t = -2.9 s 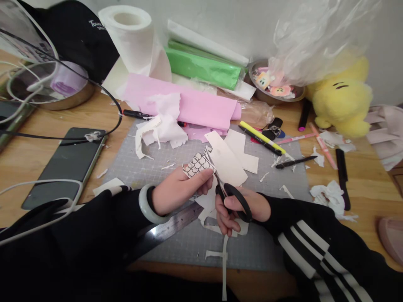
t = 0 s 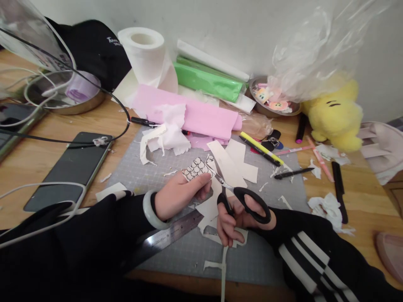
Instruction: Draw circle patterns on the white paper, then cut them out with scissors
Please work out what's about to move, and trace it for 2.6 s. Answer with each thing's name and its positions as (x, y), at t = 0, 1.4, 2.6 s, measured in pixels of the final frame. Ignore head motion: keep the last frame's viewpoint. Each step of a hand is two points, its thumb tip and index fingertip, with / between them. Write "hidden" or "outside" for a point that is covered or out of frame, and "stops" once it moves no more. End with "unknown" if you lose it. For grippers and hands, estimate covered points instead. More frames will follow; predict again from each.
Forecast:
black-handled scissors: (231, 192) (224, 197) (225, 197)
right hand: (249, 191)/(235, 225) (226, 210)/(228, 224) (229, 210)/(231, 224)

